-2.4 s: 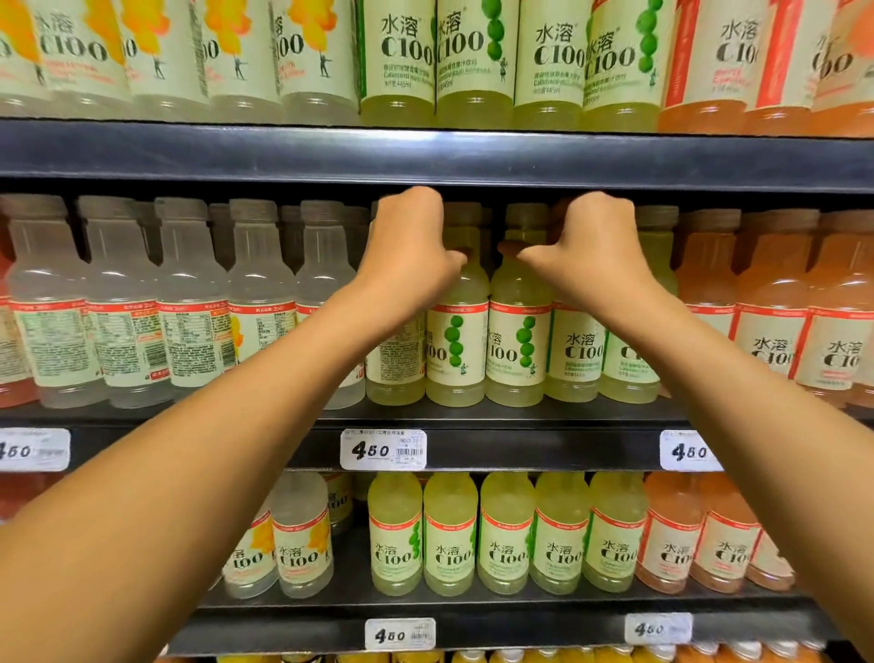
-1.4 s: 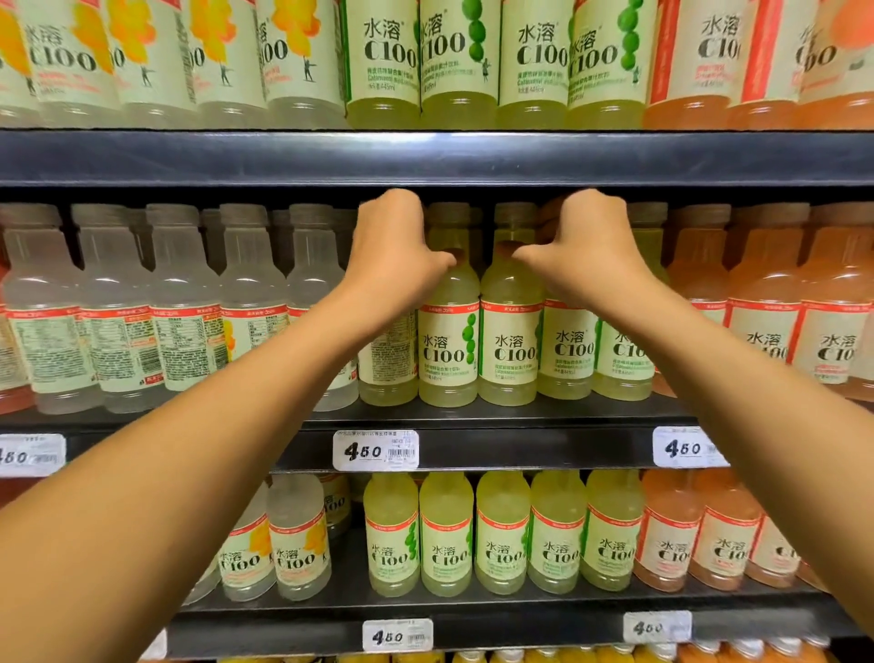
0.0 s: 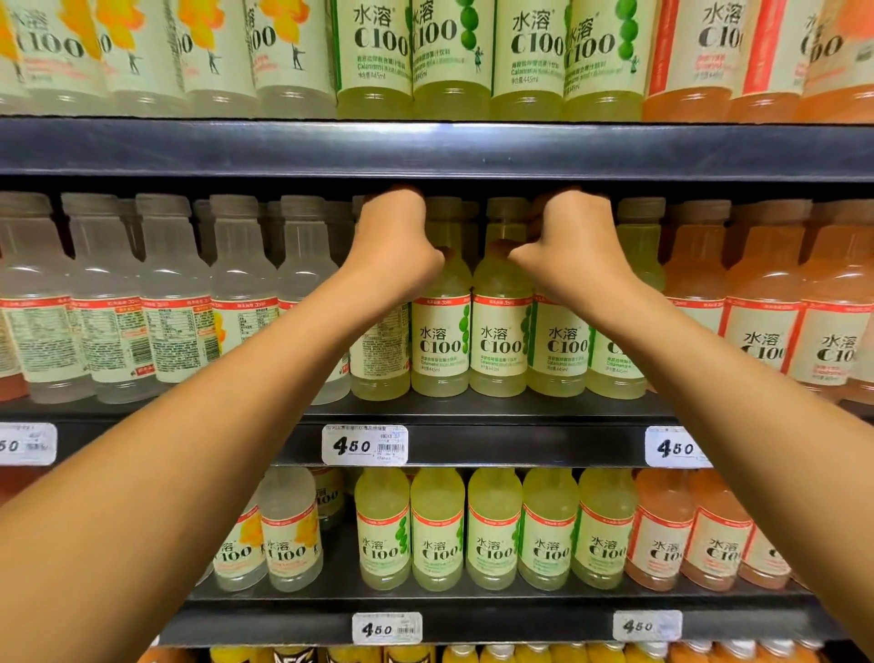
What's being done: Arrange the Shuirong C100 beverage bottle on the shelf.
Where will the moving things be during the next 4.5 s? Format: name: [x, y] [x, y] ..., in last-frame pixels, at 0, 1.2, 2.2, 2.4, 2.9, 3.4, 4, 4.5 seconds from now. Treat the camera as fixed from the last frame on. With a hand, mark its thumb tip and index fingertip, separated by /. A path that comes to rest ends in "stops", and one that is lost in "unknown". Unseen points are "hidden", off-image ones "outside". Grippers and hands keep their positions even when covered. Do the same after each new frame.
green C100 bottle: [441, 314] [415, 307] stops
green C100 bottle: [501, 314] [472, 323] stops
green C100 bottle: [381, 342] [374, 313] [365, 310] [363, 310] [368, 310] [370, 310] [366, 309] [332, 338]
cloudy white C100 bottle: [306, 273] [303, 316] [310, 316] [309, 315] [314, 316] [314, 316] [316, 315] [310, 326]
left hand: [443, 243]/[423, 239] [315, 244]/[278, 233] [321, 246]/[293, 236] [316, 245]/[287, 242] [320, 242]/[294, 237] [328, 238]/[294, 231] [325, 242]/[291, 237] [276, 225]/[260, 230]
right hand: [512, 246]/[532, 255] [367, 235]/[391, 237] [375, 240]/[391, 248] [363, 237]/[386, 247] [362, 241]/[387, 245] [366, 234]/[397, 240] [354, 234]/[393, 240] [351, 237]/[392, 234]

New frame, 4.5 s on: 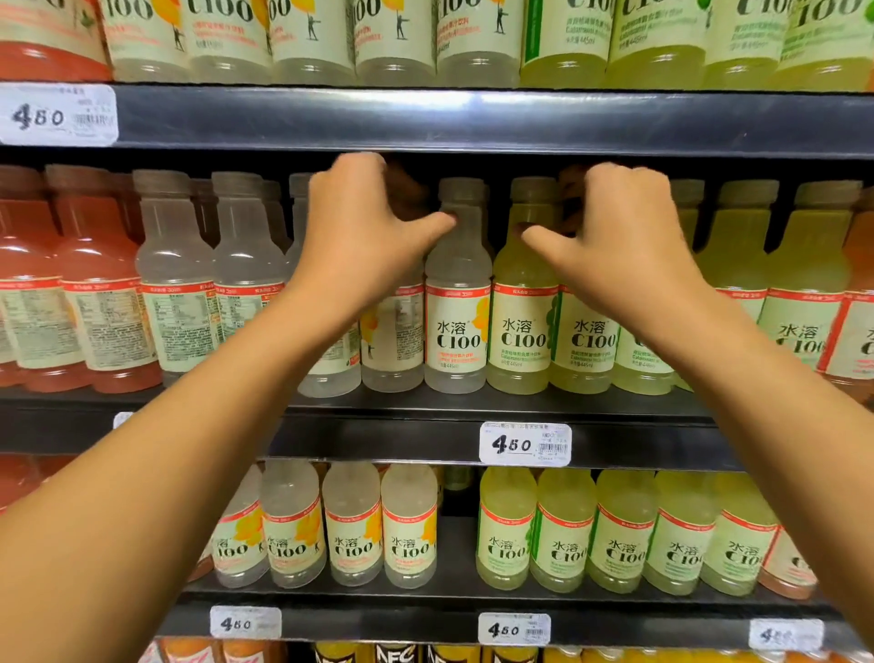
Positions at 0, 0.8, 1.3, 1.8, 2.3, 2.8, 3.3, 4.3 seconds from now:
cloudy white C100 bottle: [392, 321] [372, 304] [373, 300] stops
cloudy white C100 bottle: [330, 355] [300, 314] [312, 309] [319, 304] stops
left hand: [453, 209]/[426, 214] [307, 214]/[268, 219] [338, 224]/[295, 218] [323, 222]/[290, 216] [317, 225]/[294, 222] [325, 224]/[298, 216] stops
right hand: [523, 222]/[566, 220] [367, 227]/[409, 211] [373, 227]/[404, 227] [373, 230]/[402, 230] [369, 219]/[402, 217] [375, 221]/[401, 222] [397, 224]/[409, 233] [363, 219]/[398, 212]

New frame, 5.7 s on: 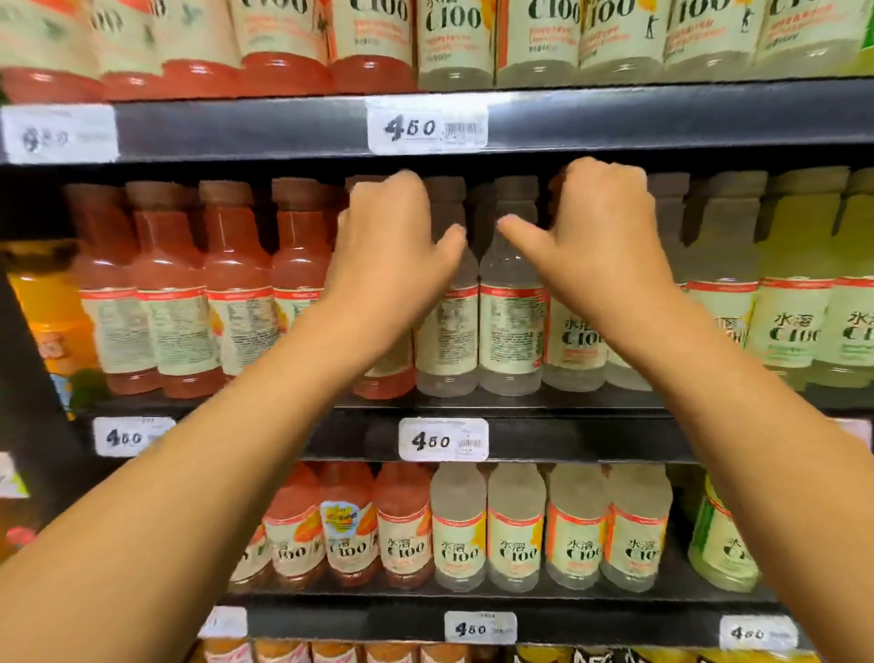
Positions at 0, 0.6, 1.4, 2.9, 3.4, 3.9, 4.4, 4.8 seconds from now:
cloudy white C100 bottle: [512, 303] [509, 301] [508, 302] [510, 298] [510, 298] [509, 299] [494, 351] [494, 351]
cloudy white C100 bottle: [447, 312] [444, 312] [442, 308] [445, 304] [445, 304] [445, 305] [426, 329] [426, 329]
left hand: [460, 216]/[419, 226] [458, 221]/[429, 225] [445, 214]/[418, 209] [449, 224]/[422, 223] [443, 226]/[421, 223] [443, 228]/[423, 225] [304, 210]/[281, 206] [290, 207]/[257, 215]
right hand: [495, 212]/[550, 210] [491, 220]/[532, 221] [498, 221]/[532, 222] [514, 221]/[533, 226] [506, 218]/[527, 219] [509, 222]/[531, 230] [408, 220]/[438, 205] [330, 206]/[388, 202]

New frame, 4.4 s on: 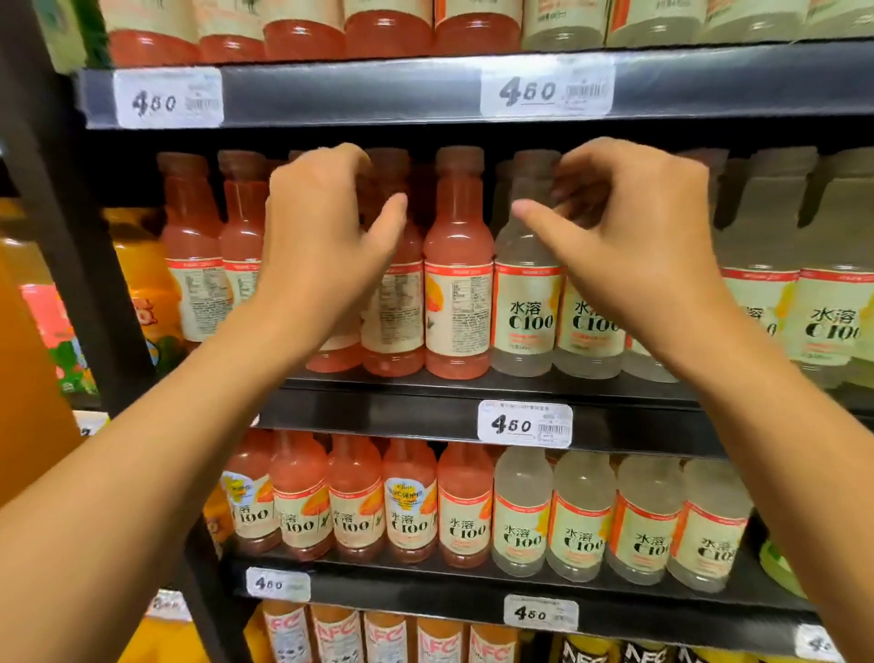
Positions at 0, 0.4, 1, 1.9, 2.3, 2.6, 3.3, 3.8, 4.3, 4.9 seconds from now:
red C100 bottle: [457, 280] [457, 280] [451, 282] [453, 281] [450, 280] [449, 281] [440, 279] [438, 279] [408, 327] [408, 327]
red C100 bottle: [395, 301] [395, 301] [387, 287] [387, 284] [386, 283] [382, 283] [375, 280] [365, 280] [323, 306] [323, 306]
red C100 bottle: [335, 349] [335, 349] [335, 349] [335, 349] [335, 349] [335, 349] [335, 349] [335, 349] [335, 349] [328, 283]
red C100 bottle: [246, 253] [246, 253] [246, 253] [246, 253] [246, 253] [246, 253] [246, 253] [246, 253] [246, 253] [242, 280]
left hand: [404, 181]/[375, 177] [384, 178]/[347, 187] [396, 185]/[347, 201] [408, 198]/[363, 186] [408, 201]/[363, 193] [402, 204]/[351, 200] [387, 207]/[342, 203] [392, 200]/[347, 205] [229, 177]/[217, 167] [227, 194]/[200, 206]
right hand: [517, 193]/[545, 178] [428, 177]/[483, 176] [435, 195]/[481, 197] [458, 196]/[488, 201] [459, 207]/[492, 210] [463, 210]/[493, 212] [468, 201]/[488, 199] [461, 205]/[489, 203] [331, 189]/[388, 161] [293, 208]/[319, 201]

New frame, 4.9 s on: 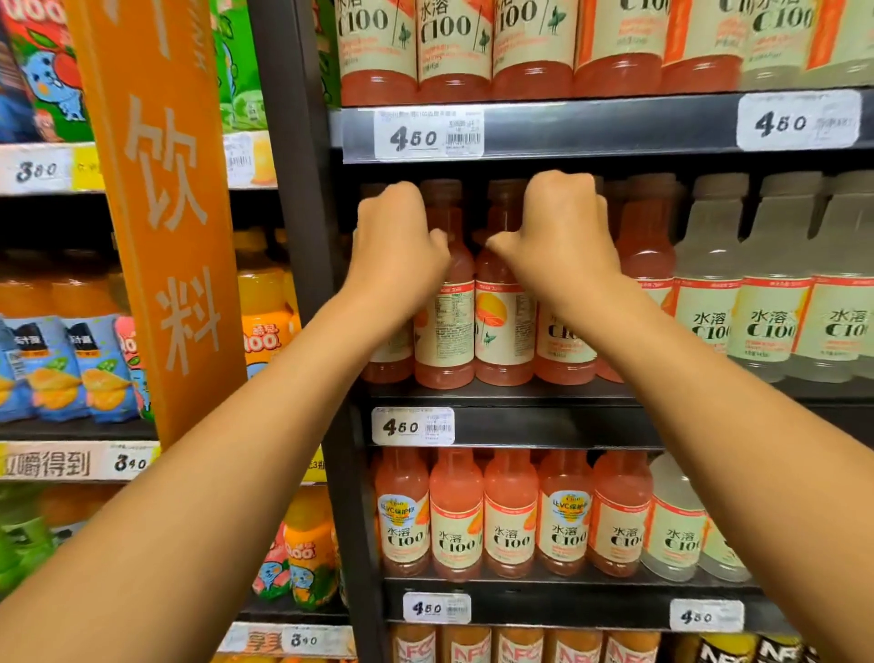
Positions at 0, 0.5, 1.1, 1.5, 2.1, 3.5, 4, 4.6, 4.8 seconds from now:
red C100 bottle: [389, 353] [389, 353] [389, 353] [389, 353] [389, 353] [389, 353] [379, 286] stops
left hand: [432, 221]/[417, 234] [457, 216]/[426, 219] [455, 216]/[426, 207] [447, 227]/[416, 224] [447, 226]/[413, 227] [426, 303]/[389, 236] [423, 340]/[353, 297] [436, 375]/[382, 341] [438, 379]/[390, 347]
right hand: [484, 232]/[531, 226] [480, 221]/[530, 222] [485, 222]/[537, 214] [508, 224]/[546, 229] [503, 231]/[550, 232] [444, 252]/[435, 218] [346, 209]/[379, 218] [351, 214]/[402, 222] [362, 218]/[403, 217]

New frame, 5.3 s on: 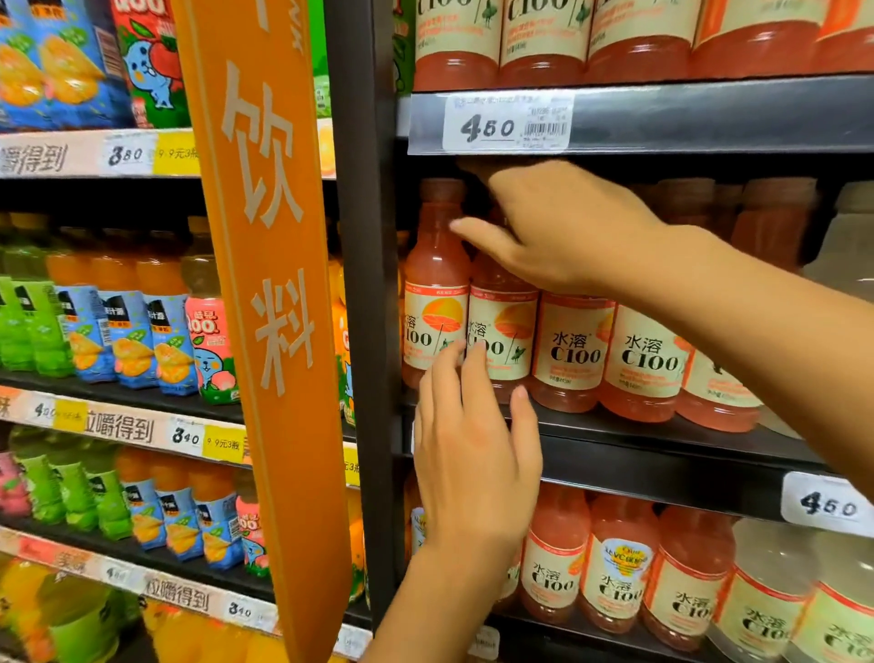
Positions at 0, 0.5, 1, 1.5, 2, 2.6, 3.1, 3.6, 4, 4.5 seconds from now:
left hand: [518, 389]/[482, 340] [544, 349]/[483, 272] [520, 339]/[479, 301] [509, 373]/[468, 326] [512, 417]/[448, 371] [519, 422]/[456, 380] [545, 407]/[495, 348] [551, 390]/[516, 337] outside outside
right hand: [452, 221]/[505, 217] [586, 316]/[591, 217] [584, 317]/[590, 217] [560, 290]/[574, 198] [418, 212]/[454, 218] [436, 216]/[467, 212] [484, 253]/[482, 181] [597, 355]/[578, 275] outside outside

